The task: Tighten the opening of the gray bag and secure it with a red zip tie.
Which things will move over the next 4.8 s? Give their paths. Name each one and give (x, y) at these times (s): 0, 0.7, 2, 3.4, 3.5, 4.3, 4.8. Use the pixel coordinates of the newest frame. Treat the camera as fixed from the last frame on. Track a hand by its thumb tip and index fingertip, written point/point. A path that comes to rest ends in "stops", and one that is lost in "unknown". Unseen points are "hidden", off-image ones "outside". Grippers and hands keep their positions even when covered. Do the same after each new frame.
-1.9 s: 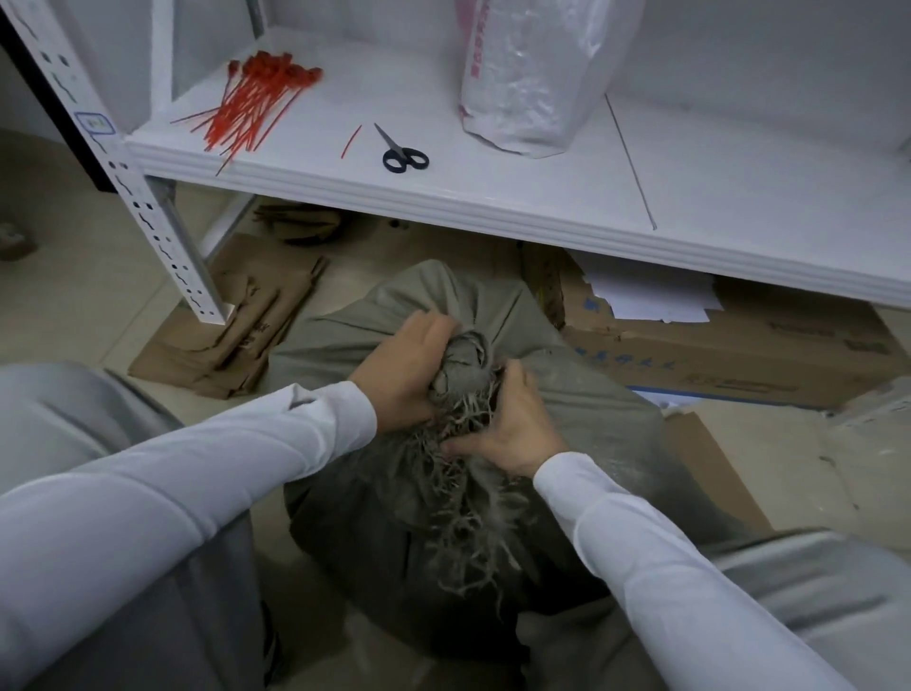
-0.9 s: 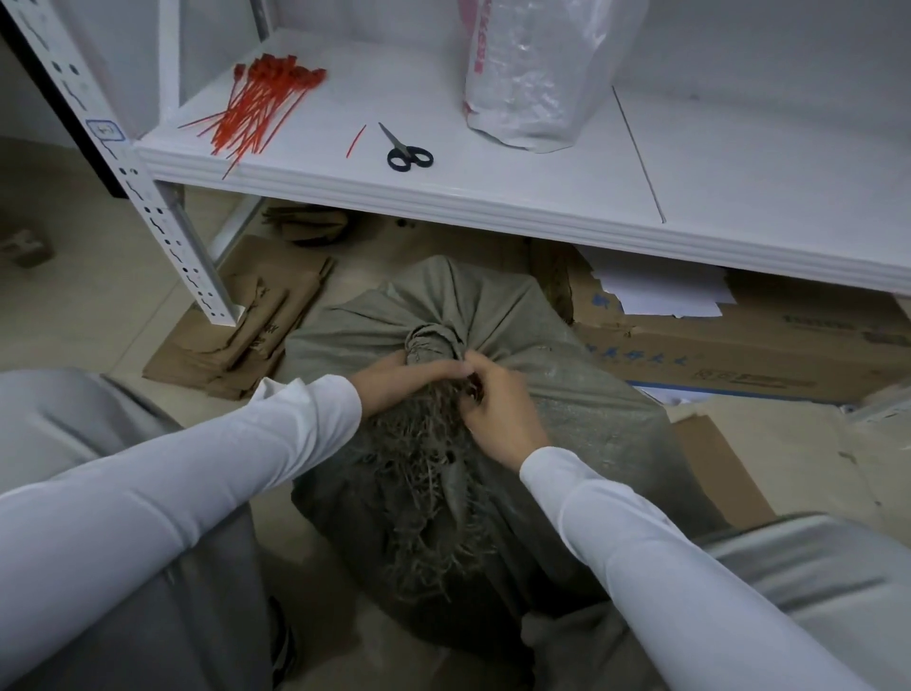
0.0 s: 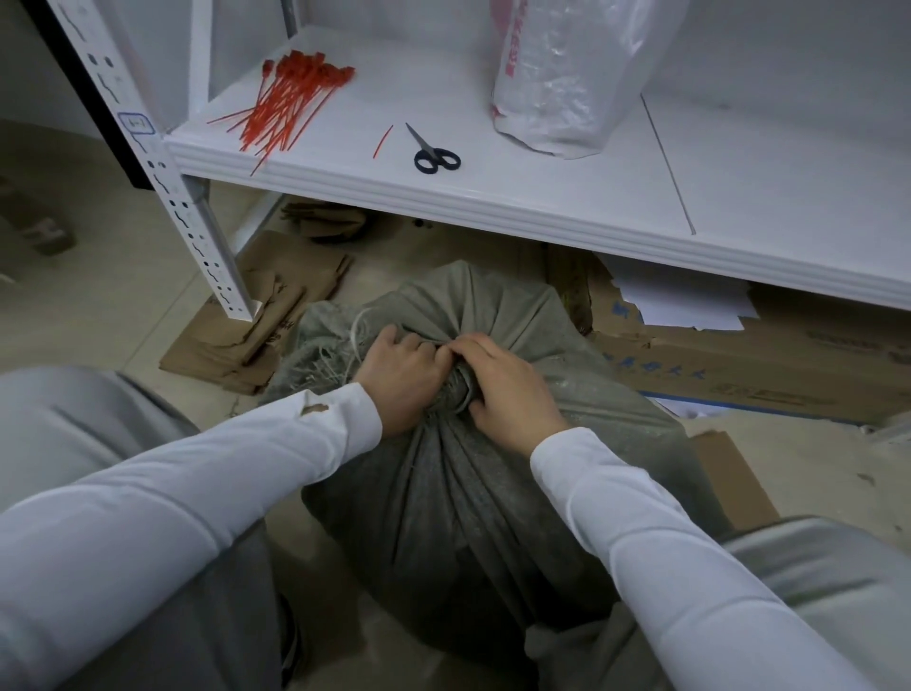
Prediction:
left hand: (429, 379)/(439, 347) (419, 407)/(411, 349) (418, 424)/(403, 384) (419, 426)/(421, 378) (413, 399)/(414, 374) (413, 413)/(402, 360) (438, 408)/(401, 383)
right hand: (470, 398)/(445, 347) (446, 381)/(445, 352) (418, 381)/(417, 362) (442, 417)/(435, 384) (425, 392)/(431, 368) (428, 391)/(424, 377) (431, 396)/(416, 363)

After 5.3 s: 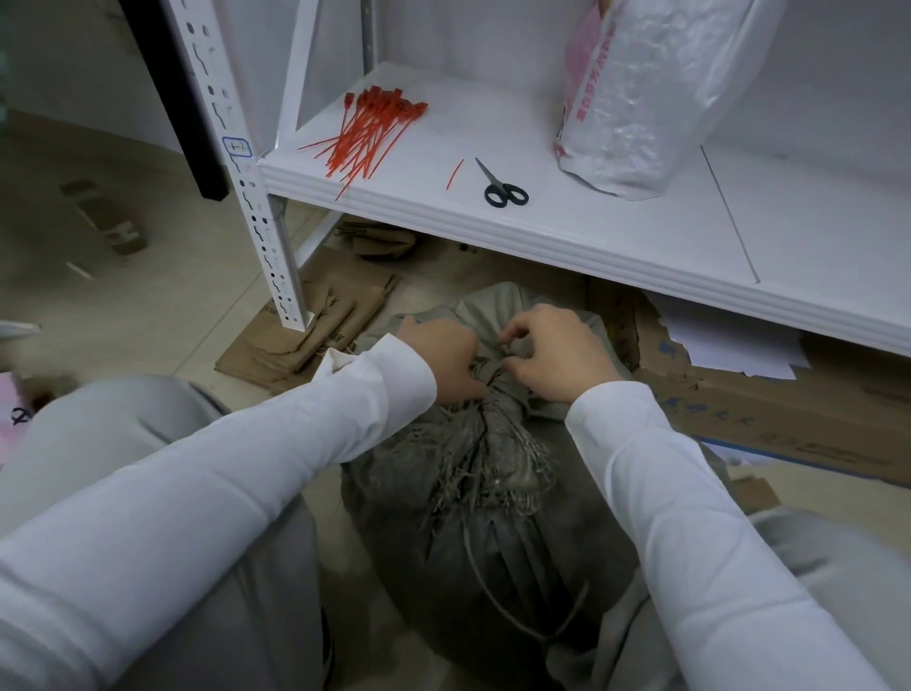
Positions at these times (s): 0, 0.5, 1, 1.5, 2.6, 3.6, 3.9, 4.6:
gray woven bag: (505, 470) (490, 456) (490, 456) (490, 456) (490, 456) (490, 456) (490, 456) (501, 460)
red zip tie: hidden hidden hidden hidden hidden (554, 345) (573, 322) (564, 329)
left hand: (490, 376)/(467, 357) (423, 240)/(423, 224) (355, 195)/(344, 186) (333, 191)/(327, 188) (337, 143)/(364, 165) (509, 333)/(511, 354) (502, 278)/(503, 307) (565, 421)/(503, 404)
right hand: (506, 356)/(497, 339) (437, 250)/(418, 238) (401, 214)/(391, 202) (381, 204)/(375, 194) (435, 200)/(418, 190) (596, 362)/(592, 355) (624, 364)/(620, 364) (619, 370)/(615, 373)

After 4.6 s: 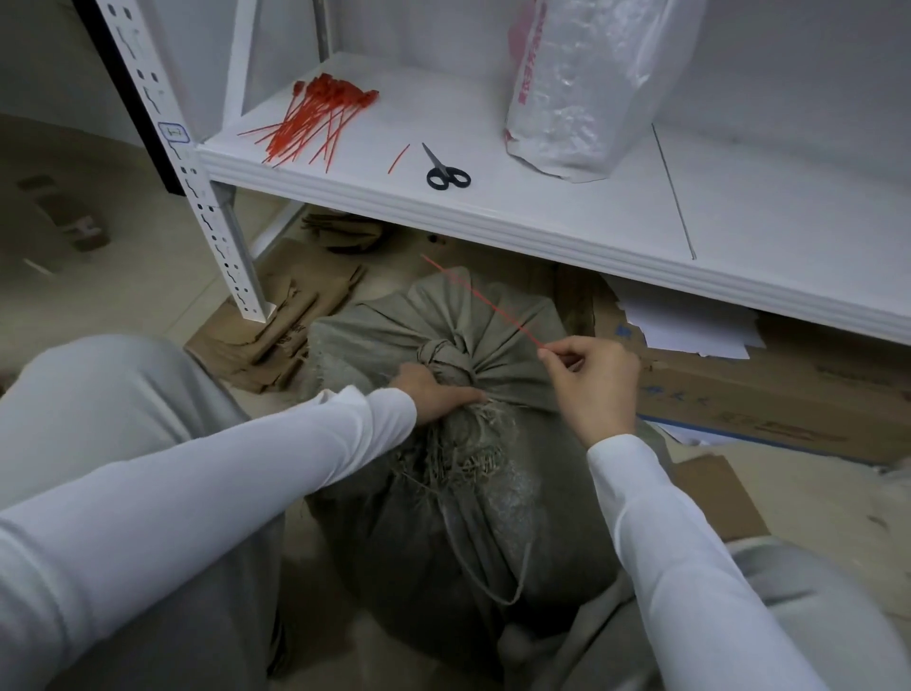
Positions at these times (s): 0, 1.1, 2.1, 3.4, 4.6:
red zip tie: (491, 305) (522, 423) (490, 393) (392, 371) (477, 356)
left hand: (495, 396)/(444, 384) (448, 380)/(424, 352) (449, 383)/(433, 365) (494, 399)/(458, 399) (462, 357)/(461, 353)
right hand: (544, 344)/(542, 347) (573, 445)/(578, 453) (512, 405)/(511, 411) (459, 368)/(453, 384) (462, 373)/(474, 399)

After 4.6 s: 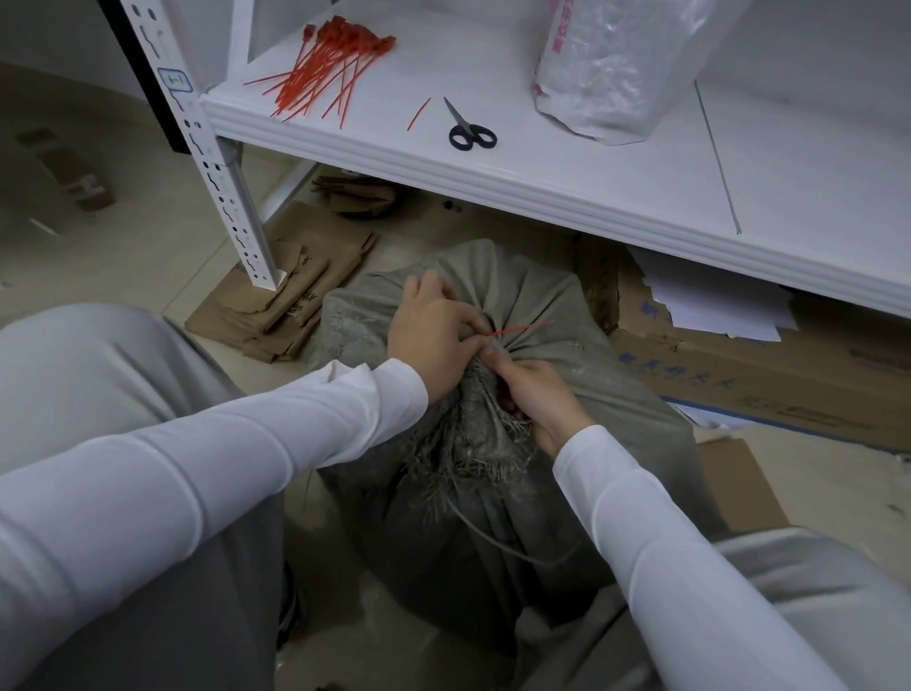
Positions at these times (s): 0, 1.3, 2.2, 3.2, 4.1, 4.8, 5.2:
red zip tie: (501, 333) (523, 344) (534, 335) (527, 340) (529, 336) (528, 345) (528, 353)
left hand: (485, 335)/(484, 329) (502, 345)/(486, 347) (514, 337)/(500, 353) (513, 332)/(509, 358) (503, 329)/(507, 357) (503, 326)/(505, 354) (494, 325)/(497, 350)
right hand: (485, 351)/(498, 380) (549, 353)/(540, 344) (555, 321)/(545, 324) (532, 334)/(536, 342) (545, 325)/(538, 335) (532, 334)/(533, 347) (545, 331)/(548, 349)

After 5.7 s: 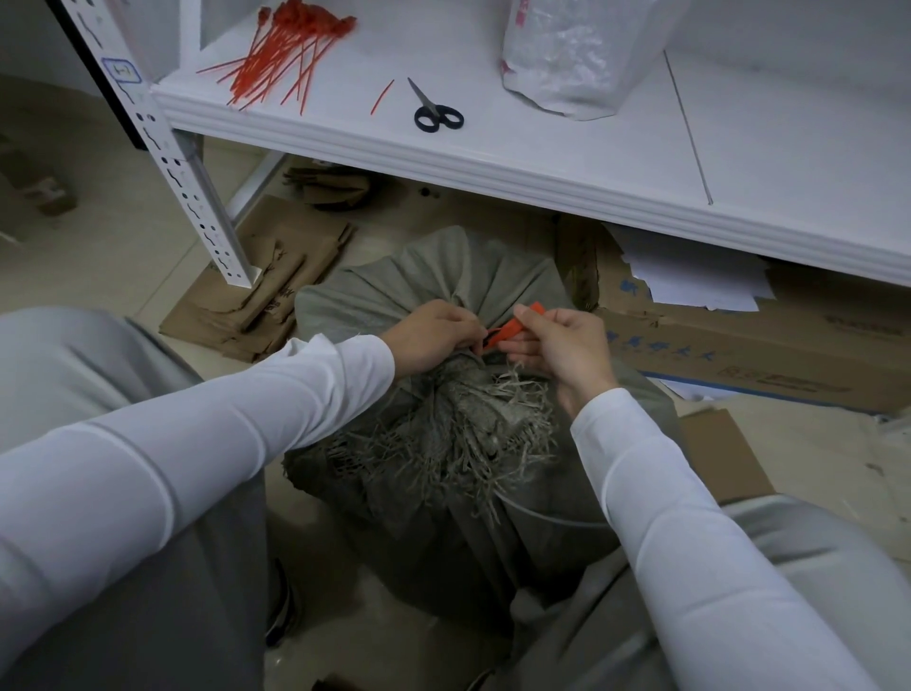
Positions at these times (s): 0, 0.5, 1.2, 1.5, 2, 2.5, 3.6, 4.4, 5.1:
red zip tie: (504, 331) (504, 330) (500, 325) (500, 325) (492, 331) (501, 328) (485, 323) (470, 313) (477, 314)
left hand: (482, 329)/(477, 353) (481, 331)/(478, 357) (488, 329)/(475, 358) (486, 328)/(477, 343) (480, 337)/(472, 348) (488, 326)/(476, 334) (470, 339)/(463, 345) (476, 333)/(478, 318) (487, 327)/(476, 319)
right hand: (515, 309)/(517, 328) (513, 307)/(515, 329) (501, 306)/(497, 330) (509, 303)/(507, 326) (496, 313)/(495, 335) (520, 305)/(514, 327) (478, 335)/(489, 341) (494, 313)/(498, 310) (492, 310)/(493, 312)

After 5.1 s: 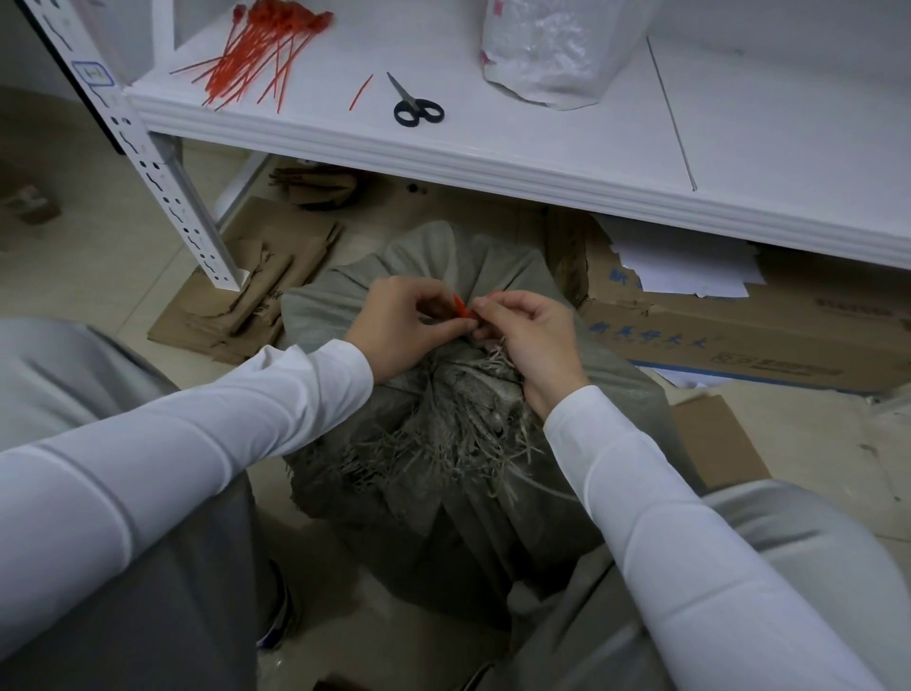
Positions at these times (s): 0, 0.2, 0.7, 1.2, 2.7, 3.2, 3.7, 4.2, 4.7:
red zip tie: (461, 309) (461, 305) (478, 316) (447, 309) (449, 317) (469, 324) (472, 326) (459, 321) (474, 320)
left hand: (471, 322)/(461, 315) (470, 317)/(459, 316) (465, 331)/(459, 319) (436, 315)/(432, 320) (436, 337)/(441, 335) (449, 339)/(444, 339) (445, 338)/(441, 343) (435, 340)/(435, 343) (448, 332)/(444, 337)
right hand: (477, 305)/(478, 306) (475, 306)/(480, 309) (498, 307)/(497, 311) (442, 391)/(471, 366) (453, 323)/(460, 326) (473, 311)/(472, 328) (480, 314)/(475, 320) (466, 316)/(467, 325) (485, 311)/(483, 325)

